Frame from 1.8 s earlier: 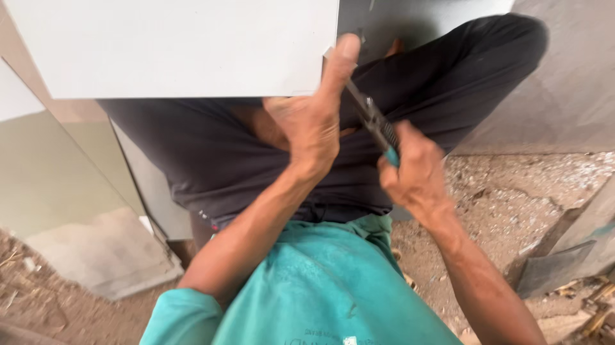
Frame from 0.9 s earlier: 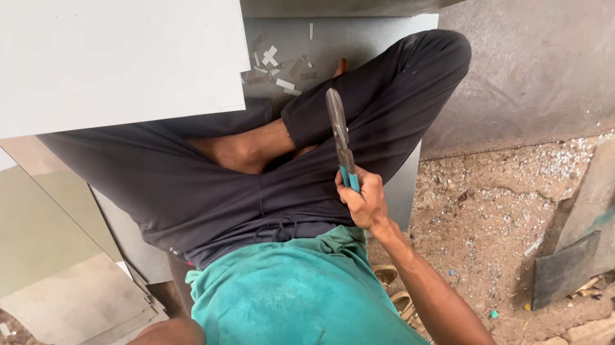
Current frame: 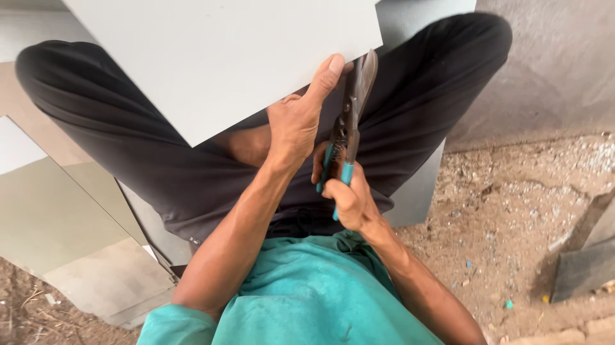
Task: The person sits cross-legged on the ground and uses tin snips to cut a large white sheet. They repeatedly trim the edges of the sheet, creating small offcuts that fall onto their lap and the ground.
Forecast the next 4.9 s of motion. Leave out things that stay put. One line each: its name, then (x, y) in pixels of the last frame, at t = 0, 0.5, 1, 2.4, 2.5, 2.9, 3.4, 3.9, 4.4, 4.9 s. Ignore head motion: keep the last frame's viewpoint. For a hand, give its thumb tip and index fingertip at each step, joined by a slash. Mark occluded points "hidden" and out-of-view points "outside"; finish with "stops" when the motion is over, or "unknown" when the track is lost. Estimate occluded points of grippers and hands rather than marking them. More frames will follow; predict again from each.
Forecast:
tin snips with teal handles: (348, 129) (349, 129) (334, 144) (324, 123) (356, 131) (335, 154) (336, 153) (268, 144) (298, 147) (354, 144)
large white metal sheet: (226, 53) (221, 62) (172, 68) (150, 20) (180, 28) (160, 50) (79, 59) (208, 12) (208, 6) outside
left hand: (339, 70)/(337, 57) (338, 81)/(335, 69) (277, 74)/(276, 69) (222, 116)/(213, 84) (256, 110)/(250, 98) (227, 110)/(225, 101) outside (174, 125)/(162, 106) (131, 61)/(129, 58) (199, 52)/(199, 30)
right hand: (328, 187)/(319, 171) (336, 188)/(328, 175) (329, 206)/(322, 197) (349, 170)/(341, 160) (376, 185)/(362, 166) (354, 204)/(340, 185) (357, 205)/(346, 185) (295, 204)/(280, 177) (330, 184)/(328, 181) (361, 193)/(357, 194)

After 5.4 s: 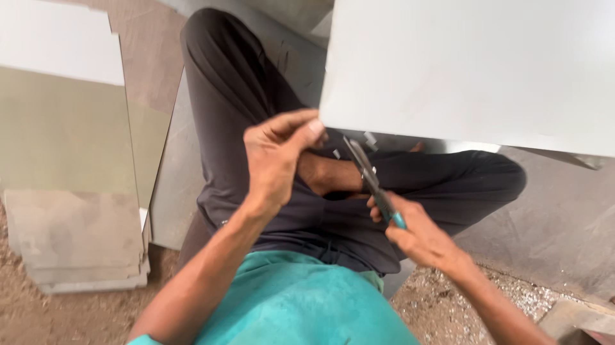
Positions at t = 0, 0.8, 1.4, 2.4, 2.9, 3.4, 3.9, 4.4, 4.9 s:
tin snips with teal handles: (372, 182) (380, 192) (392, 219) (411, 223) (414, 215) (397, 232) (368, 190) (367, 189) (394, 210)
large white metal sheet: (471, 67) (458, 82) (444, 124) (426, 133) (391, 104) (394, 114) (400, 105) (398, 106) (378, 96)
left hand: (320, 118)/(321, 107) (367, 16)/(347, 37) (371, 155)/(372, 148) (388, 118)/(371, 147) (441, 169)/(436, 164) (419, 141)/(417, 135) (348, 160)/(340, 116) (342, 162)/(342, 117) (370, 133)/(367, 124)
right hand: (389, 231)/(372, 203) (407, 230)/(404, 230) (395, 268)/(385, 249) (404, 268)/(393, 245) (393, 255)/(386, 239) (388, 273)/(377, 247) (381, 249)/(359, 201) (380, 238)/(373, 227) (381, 251)/(379, 248)

